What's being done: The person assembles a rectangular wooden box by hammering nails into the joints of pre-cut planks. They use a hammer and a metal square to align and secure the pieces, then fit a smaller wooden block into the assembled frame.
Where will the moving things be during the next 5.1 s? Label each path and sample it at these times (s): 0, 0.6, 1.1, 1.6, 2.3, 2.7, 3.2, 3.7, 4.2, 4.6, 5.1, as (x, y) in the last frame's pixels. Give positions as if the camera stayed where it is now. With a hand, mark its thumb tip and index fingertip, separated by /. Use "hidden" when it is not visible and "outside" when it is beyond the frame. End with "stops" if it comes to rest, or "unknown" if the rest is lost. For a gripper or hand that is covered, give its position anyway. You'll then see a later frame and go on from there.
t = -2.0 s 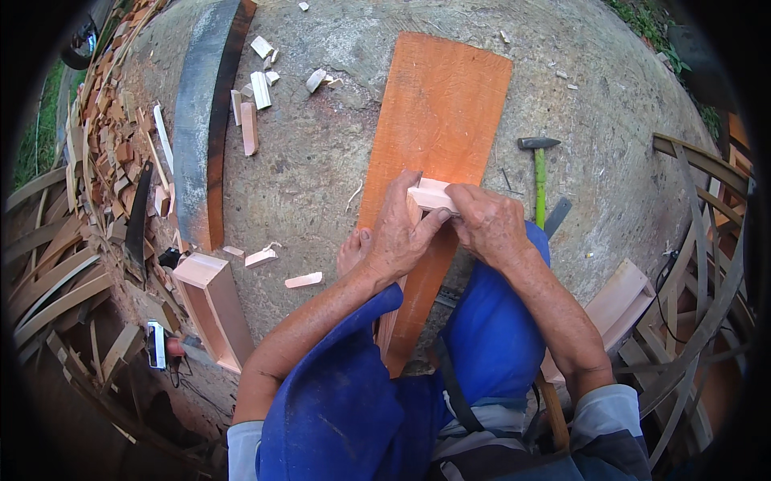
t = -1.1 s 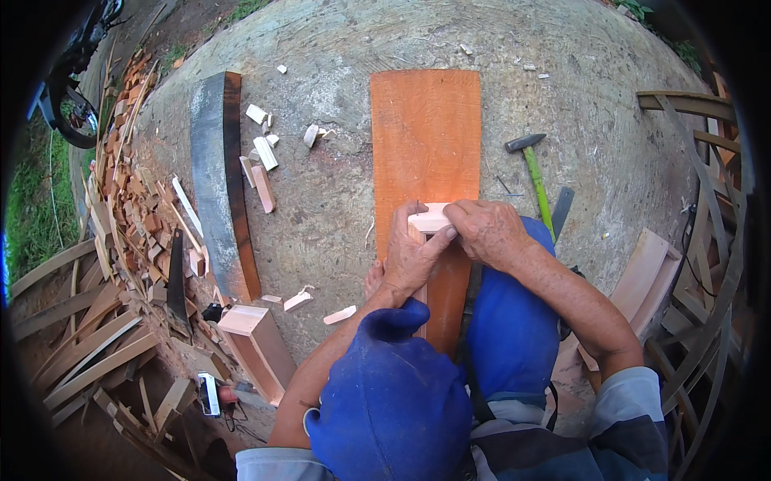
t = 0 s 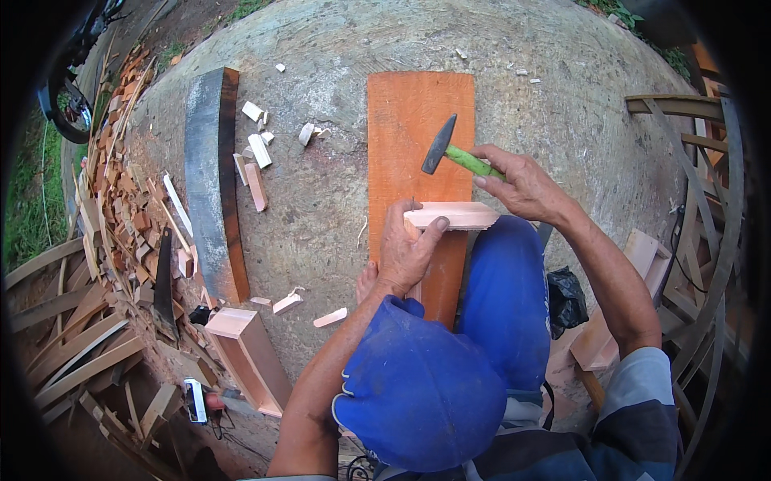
hammer with green handle: (470, 161) (477, 162) (463, 165) (448, 172) (462, 118) (447, 179) (455, 132) (481, 90) (456, 114) (442, 198) (527, 163)
left hand: (442, 223)/(417, 209) (446, 223)/(420, 208) (446, 224)/(420, 208) (444, 225)/(418, 209) (442, 225)/(418, 209) (443, 227)/(418, 211) (442, 233)/(410, 202) (420, 245)/(389, 200) (421, 247)/(388, 202) (421, 249)/(389, 204) (422, 240)/(395, 195)
right hand: (483, 178)/(479, 159) (477, 178)/(472, 159) (464, 176)/(459, 167) (455, 169)/(437, 152) (463, 152)/(446, 134) (464, 144)/(448, 126) (473, 127)/(459, 102) (464, 126)/(450, 108) (455, 147)/(444, 127) (438, 177)/(416, 158) (519, 169)/(523, 145)

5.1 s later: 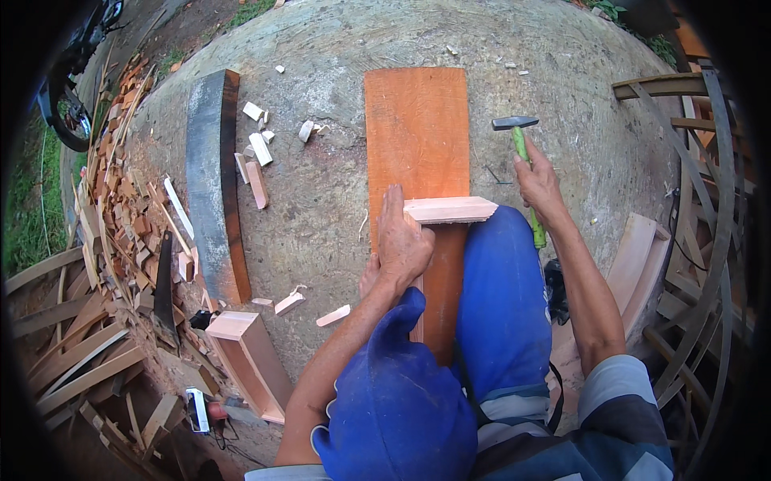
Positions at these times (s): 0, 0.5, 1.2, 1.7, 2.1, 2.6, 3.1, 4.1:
hammer with green handle: (522, 152) (513, 176) (511, 181) (524, 200) stops
long pale wooden plank: (417, 289) (407, 293) (403, 295) (408, 289) (414, 285) (410, 259) (398, 259) (372, 224)
short mitred wooden piece: (451, 210) (441, 204) (430, 205) (422, 179) (439, 172) (419, 156) (406, 166) (372, 75)
left hand: (423, 230)/(395, 188) (419, 227)/(394, 182) (407, 239)/(391, 198) (400, 221)/(374, 179) (426, 202)/(402, 169) (411, 185)/(411, 164) (386, 189)/(348, 164) (353, 163)/(365, 150)
right hand: (513, 157)/(516, 134) (512, 189)/(522, 162) (510, 195)/(522, 163) (509, 215)/(513, 190) (412, 296)/(429, 253) (420, 255)/(424, 232) (550, 224)/(548, 203) (567, 315)/(567, 289)

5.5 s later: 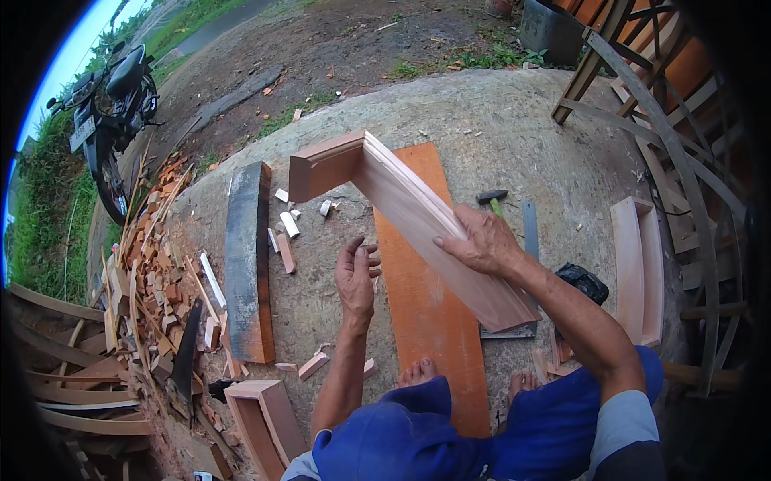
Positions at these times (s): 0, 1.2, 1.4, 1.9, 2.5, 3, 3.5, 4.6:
long pale wooden plank: (440, 238) (399, 265) (403, 274) (421, 307) (432, 314) (432, 314) (433, 323) (433, 345)
short mitred wooden piece: (325, 166) (475, 147) (536, 268) (484, 402) (489, 402) (489, 402) (488, 405) (478, 434)
short mitred wooden piece: (592, 341) (592, 341) (592, 341) (592, 341) (592, 341) (592, 341) (613, 324) (430, 257)
left hand: (361, 248)/(366, 238) (427, 257)/(443, 227) (438, 293)/(466, 275) (434, 368)/(438, 365) (337, 370)/(328, 351) (379, 285)/(354, 265) (426, 270)/(392, 233) (430, 304)/(395, 265)
right hand: (441, 242)/(460, 230) (460, 212)/(456, 195) (474, 219)/(471, 200) (477, 272)/(480, 264) (535, 258)/(530, 249) (601, 303)/(612, 297) (619, 320)/(622, 307) (459, 261)/(427, 254)

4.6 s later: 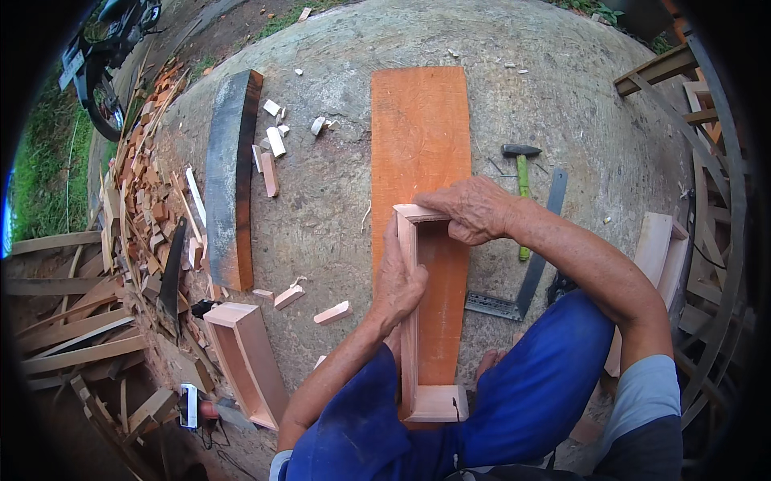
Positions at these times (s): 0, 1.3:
short mitred wooden piece: (428, 213) (415, 227)
left hand: (417, 264)/(386, 210) (410, 250)/(403, 213)
right hand: (462, 222)/(427, 203) (428, 240)/(411, 217)

